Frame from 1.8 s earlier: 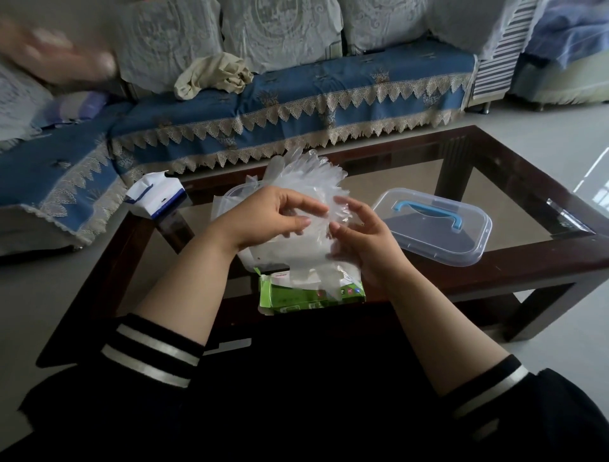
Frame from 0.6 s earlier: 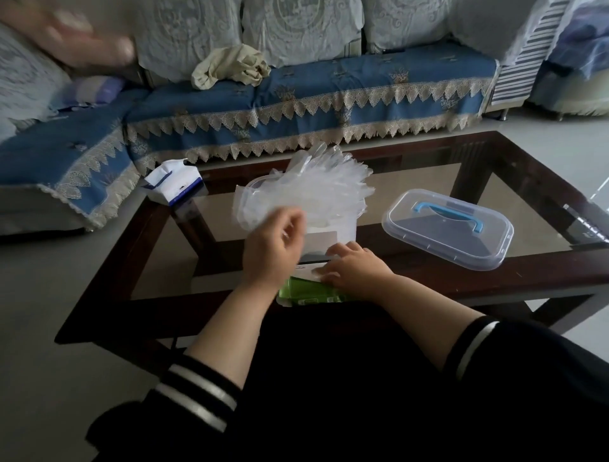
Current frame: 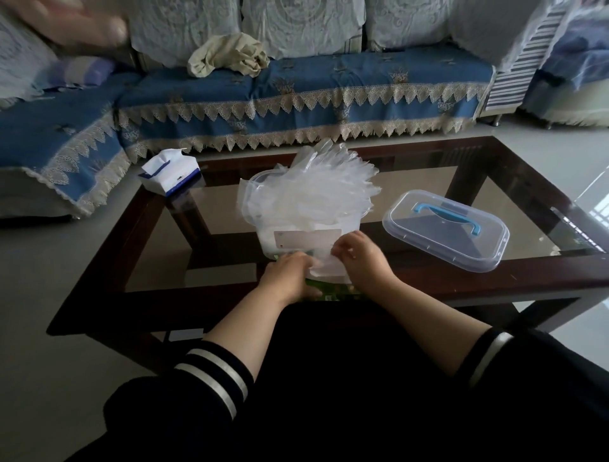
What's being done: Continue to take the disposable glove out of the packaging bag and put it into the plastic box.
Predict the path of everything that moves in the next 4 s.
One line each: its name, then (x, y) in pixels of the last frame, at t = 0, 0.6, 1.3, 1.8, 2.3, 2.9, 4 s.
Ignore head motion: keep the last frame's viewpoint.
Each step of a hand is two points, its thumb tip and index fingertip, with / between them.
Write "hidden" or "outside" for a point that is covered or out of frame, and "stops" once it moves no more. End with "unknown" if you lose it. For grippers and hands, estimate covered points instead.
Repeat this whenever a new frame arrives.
clear disposable glove: (328, 264) (389, 161) (327, 180) (316, 194) (295, 175) (306, 178) (308, 213)
pile of clear gloves: (309, 191) (309, 191) (309, 191) (309, 191) (309, 191) (310, 199) (308, 219)
left hand: (322, 290)/(320, 262) (324, 283)/(317, 255) (315, 282)/(322, 257) (312, 256)/(312, 257) (250, 168)/(223, 160) (270, 142)/(256, 143) (291, 218)/(296, 203)
right hand: (334, 252)/(333, 254) (413, 119)/(400, 125) (292, 205)/(289, 195) (315, 190)/(317, 186) (293, 139)/(295, 141) (312, 128)/(326, 142) (314, 207)/(323, 198)

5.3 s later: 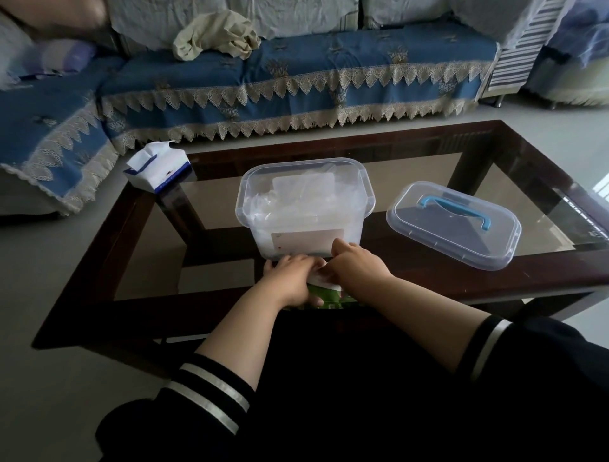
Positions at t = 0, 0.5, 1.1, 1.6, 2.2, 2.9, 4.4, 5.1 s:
clear disposable glove: hidden (335, 262) (332, 241) (341, 218) (310, 198) hidden hidden hidden
clear disposable glove: hidden hidden hidden hidden hidden (318, 267) (358, 204) (353, 154)
left hand: (323, 300)/(324, 258) (320, 304)/(322, 274) (297, 177)/(323, 227) (342, 185)/(367, 173) (291, 202)/(283, 178) (321, 285)/(323, 252) (311, 184)/(298, 170) (328, 108)/(346, 103)
right hand: (331, 272)/(337, 268) (336, 237)/(332, 240) (357, 213)/(350, 205) (357, 197)/(351, 161) (348, 212)/(351, 207) (323, 267)/(321, 268) (389, 187)/(387, 176) (394, 188)/(428, 165)

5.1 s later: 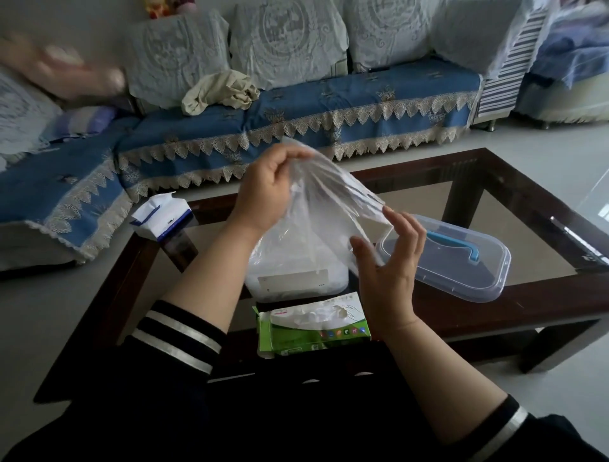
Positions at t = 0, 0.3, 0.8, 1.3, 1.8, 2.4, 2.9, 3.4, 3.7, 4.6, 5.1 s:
green and white glove package: (313, 326) (313, 326) (313, 326) (307, 329) (311, 329) (313, 326) (314, 328) (318, 338) (318, 338) (318, 336) (315, 334)
clear disposable glove: (319, 205) (297, 232) (296, 239) hidden hidden hidden hidden hidden hidden hidden hidden
clear disposable glove: hidden hidden hidden hidden (309, 307) (310, 298) (321, 291) (332, 290) (332, 300) (322, 308) (297, 291)
left hand: (293, 165)/(310, 160) (257, 208)/(272, 196) (274, 232)/(257, 217) (311, 335)/(306, 297) (307, 337)/(304, 304) (313, 334)/(304, 309) (311, 308)/(303, 294) (343, 299)/(332, 266) (328, 288)/(326, 278) (319, 287)/(312, 287) (278, 251)/(279, 258)
right hand: (359, 234)/(388, 211) (334, 245)/(350, 221) (304, 283)/(317, 286) (304, 313)/(299, 307) (307, 296)/(316, 300) (311, 277)/(314, 282) (335, 262)/(341, 259) (337, 279)/(341, 280) (319, 320)/(333, 276) (327, 345)/(331, 282) (332, 346)/(331, 285)

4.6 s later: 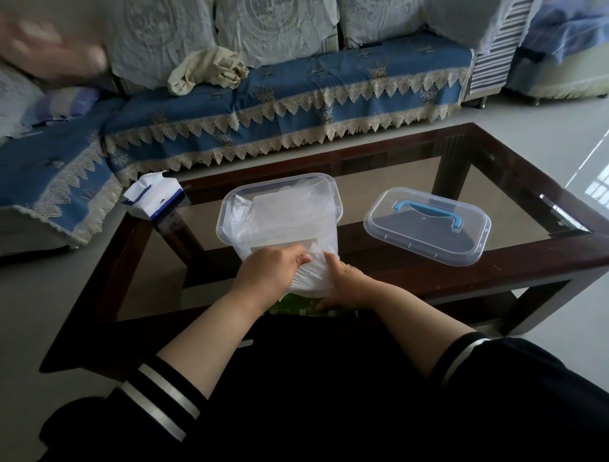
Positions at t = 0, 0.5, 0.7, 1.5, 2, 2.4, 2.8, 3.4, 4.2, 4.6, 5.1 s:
clear disposable glove: (311, 271) (286, 253) (283, 233) (290, 207) (289, 209) hidden hidden hidden hidden hidden hidden
clear disposable glove: hidden hidden hidden hidden hidden (329, 264) (322, 265) (340, 223) (314, 267) (307, 272) (290, 199)
left hand: (308, 252)/(301, 253) (268, 216)/(269, 223) (254, 186)/(261, 195) (236, 185)/(246, 180) (264, 202)/(247, 195) (311, 291)/(308, 254) (321, 301)/(311, 267) (314, 294)/(305, 263) (280, 235)/(267, 195) (321, 225)/(302, 209) (263, 155)/(257, 149)
right hand: (317, 307)/(320, 251) (322, 309)/(321, 253) (319, 309)/(321, 254) (319, 304)/(316, 249) (308, 294)/(309, 265) (326, 252)/(346, 265) (307, 270)/(325, 277) (339, 223)/(334, 215) (332, 236)/(346, 238) (321, 251)/(325, 216) (362, 227)/(371, 211)

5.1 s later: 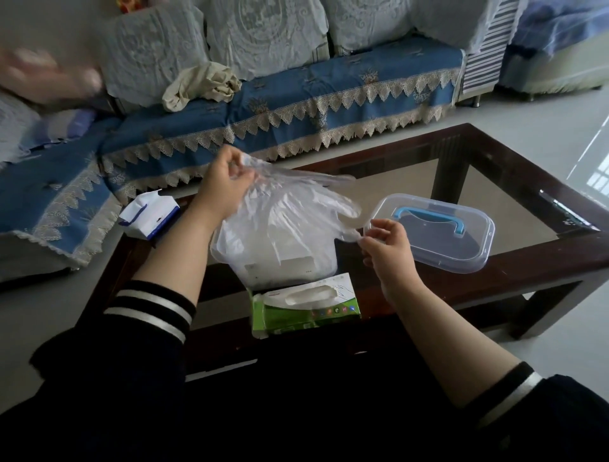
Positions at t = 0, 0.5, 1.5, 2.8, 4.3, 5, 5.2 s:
clear disposable glove: hidden hidden hidden (320, 239) (295, 247) (283, 221) (284, 223)
left hand: (256, 171)/(249, 165) (236, 206)/(224, 192) (307, 324)/(300, 283) (311, 318)/(302, 283) (270, 187)/(270, 179) (254, 205)/(234, 197) (246, 196)/(221, 189)
right hand: (361, 238)/(370, 222) (317, 267)/(319, 256) (306, 294)/(302, 288) (345, 233)/(337, 240) (358, 227)/(366, 212) (327, 249)/(335, 235) (324, 256)/(332, 249)

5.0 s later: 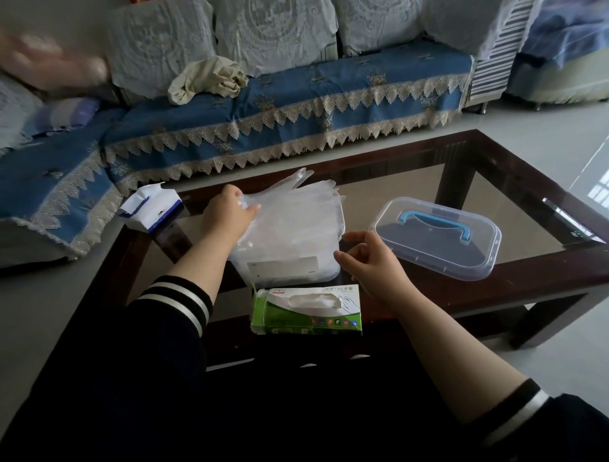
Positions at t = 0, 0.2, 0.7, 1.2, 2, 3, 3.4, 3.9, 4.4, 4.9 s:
clear disposable glove: hidden hidden hidden (309, 297) (319, 301) (356, 226) (316, 265) (303, 193) (284, 218) (280, 219)
left hand: (258, 203)/(238, 195) (250, 194)/(225, 185) (308, 314)/(301, 275) (309, 318)/(305, 284) (310, 319)/(308, 288) (307, 299)/(293, 280) (291, 203)/(310, 247) (262, 173)/(268, 169) (240, 201)/(228, 184) (302, 279)/(296, 277)
right hand: (332, 252)/(341, 238) (329, 259)/(337, 252) (305, 304)/(301, 292) (317, 292)/(313, 293) (310, 282)/(315, 277) (382, 226)/(366, 225) (331, 261)/(326, 249) (318, 261)/(337, 215) (318, 258)/(327, 234) (305, 302)/(308, 286)

